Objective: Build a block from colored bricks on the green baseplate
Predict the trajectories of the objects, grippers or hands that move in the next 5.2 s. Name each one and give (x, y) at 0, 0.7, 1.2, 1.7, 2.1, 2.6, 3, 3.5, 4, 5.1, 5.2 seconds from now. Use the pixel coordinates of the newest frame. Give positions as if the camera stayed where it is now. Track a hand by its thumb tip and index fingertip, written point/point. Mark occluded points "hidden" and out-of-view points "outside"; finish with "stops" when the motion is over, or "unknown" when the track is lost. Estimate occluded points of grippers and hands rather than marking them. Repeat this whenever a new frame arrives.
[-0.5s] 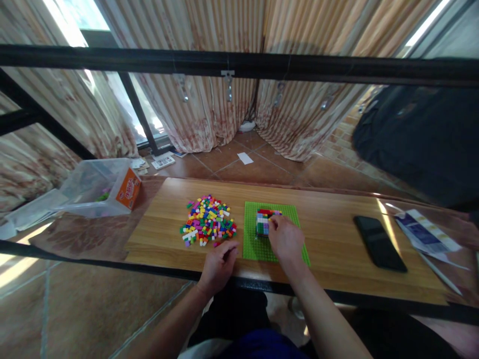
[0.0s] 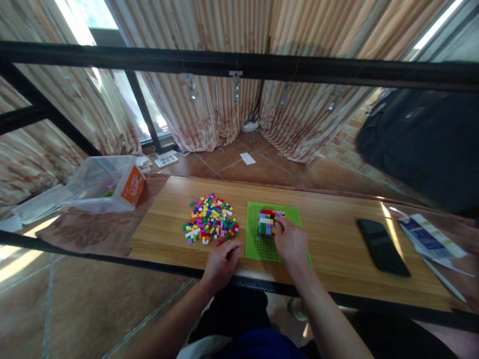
orange brick: hidden hidden hidden hidden hidden (189, 219) (244, 250) (265, 257) (281, 230) (277, 229) (277, 229)
left hand: (238, 249)/(244, 248) (239, 250)/(244, 248) (236, 250)/(241, 249) (185, 239)/(187, 233) (188, 226)/(190, 222) (190, 219)/(192, 221) (241, 247)/(243, 250) (264, 257)/(267, 262) (244, 251)/(249, 253) stops
right hand: (278, 222)/(273, 220) (279, 232)/(271, 223) (281, 230)/(271, 222) (278, 251)/(273, 245) (275, 253)/(270, 248) (277, 254)/(271, 250) (257, 262)/(254, 250) (265, 261)/(262, 254) (281, 230)/(280, 227) (278, 225)/(272, 222) (278, 226)/(272, 222)

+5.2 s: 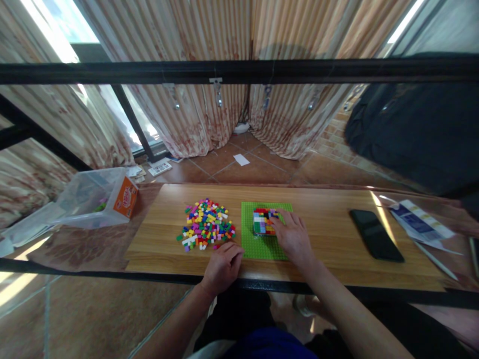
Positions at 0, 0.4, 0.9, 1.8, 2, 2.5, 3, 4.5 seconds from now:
small red brick: hidden hidden hidden hidden (232, 235) (232, 236) (250, 235) (268, 216)
left hand: (241, 254)/(247, 256) (242, 254)/(246, 256) (241, 254)/(246, 256) (239, 260)/(244, 265) (239, 265)/(242, 269) (239, 267)/(240, 270) (238, 267)/(241, 269) (239, 264)/(243, 267)
right hand: (273, 225)/(267, 221) (277, 219)/(274, 214) (270, 217)/(275, 212) (283, 227)/(278, 223) (252, 240)/(246, 240) (235, 238)/(235, 240) (251, 237)/(246, 234) (272, 216)/(262, 209)

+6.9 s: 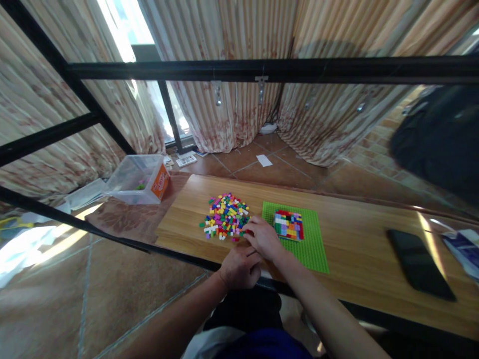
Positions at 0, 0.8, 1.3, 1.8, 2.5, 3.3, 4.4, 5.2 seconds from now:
dark green brick: (242, 233) (271, 250) (263, 251) (260, 249) (292, 230) (289, 228) (292, 226) hidden
left hand: (256, 265)/(259, 267) (257, 259)/(260, 262) (258, 254)/(262, 254) (259, 250)/(263, 253) (261, 252)/(262, 256) (262, 254)/(263, 257) (262, 255)/(263, 258) (259, 262)/(258, 266)
right hand: (246, 234)/(242, 235) (270, 251)/(271, 253) (266, 253)/(263, 255) (263, 253)/(258, 248) (296, 232)/(291, 231) (290, 227)/(287, 224) (292, 224)/(295, 217) (245, 225)/(243, 223)

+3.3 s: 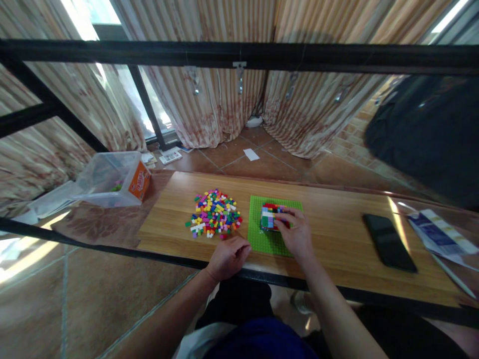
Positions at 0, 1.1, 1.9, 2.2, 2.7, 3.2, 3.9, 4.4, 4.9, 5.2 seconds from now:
small lime green brick: hidden hidden hidden (228, 221) (247, 243) (247, 241) (287, 227) (303, 225) (282, 220) (283, 222)
left hand: (250, 248)/(251, 252) (250, 250)/(252, 253) (247, 257)/(247, 261) (248, 258)/(245, 263) (245, 248)/(246, 246) (243, 245)/(245, 245) (245, 247)/(247, 247) stops
right hand: (277, 219)/(274, 217) (278, 217)/(281, 209) (232, 221)/(230, 220) (228, 219)/(227, 221) (248, 233)/(247, 232) (251, 238)/(250, 239) (290, 231)/(288, 225) (303, 226)/(300, 225) (284, 222)/(283, 220) (284, 222)/(284, 219)

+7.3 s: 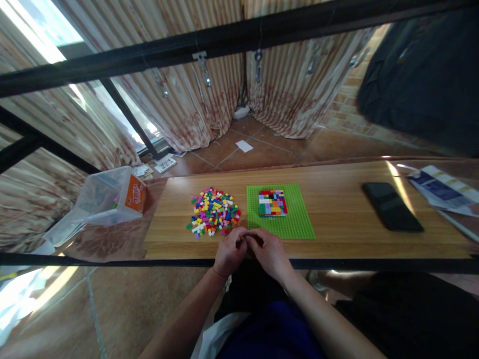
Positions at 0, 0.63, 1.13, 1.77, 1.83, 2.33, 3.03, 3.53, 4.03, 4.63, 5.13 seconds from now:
small pale brick: (245, 236) (277, 219) (284, 206) (277, 204) (277, 204) (284, 203) (281, 202) hidden hidden hidden hidden
left hand: (243, 238)/(248, 233) (248, 239)/(250, 237) (249, 240)/(250, 238) (250, 240)/(252, 238) (250, 240)/(252, 238) (250, 240)/(252, 238) (250, 240)/(252, 238) (237, 234)/(239, 234) (209, 233)/(209, 228) (209, 226)/(199, 213) (211, 226)/(203, 214)
right hand: (248, 237)/(243, 236) (278, 224)/(272, 220) (286, 209)/(282, 207) (281, 205)/(277, 207) (280, 205)/(278, 208) (285, 202)/(287, 201) (279, 202)/(283, 199) (285, 207)/(288, 204) (233, 222)/(227, 221) (237, 221)/(230, 220) (230, 222)/(228, 221)

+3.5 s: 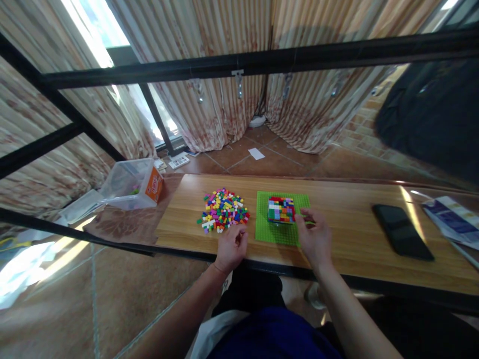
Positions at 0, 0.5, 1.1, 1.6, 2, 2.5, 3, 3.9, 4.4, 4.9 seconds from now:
blue brick: hidden hidden (241, 222) (237, 220) (236, 219) (260, 228) (290, 237) (295, 216) (290, 215) (291, 210)
left hand: (244, 234)/(246, 234) (218, 229)/(219, 224) (218, 223)/(211, 210) (220, 223)/(214, 211) stops
right hand: (295, 215)/(297, 212) (242, 222)/(235, 221) (245, 222)/(238, 221) (238, 223)/(237, 221) (238, 221)/(234, 221) (262, 229)/(257, 226) (296, 239)/(285, 236) (296, 220)/(290, 220) (293, 217)/(286, 214) (293, 209)/(298, 206)

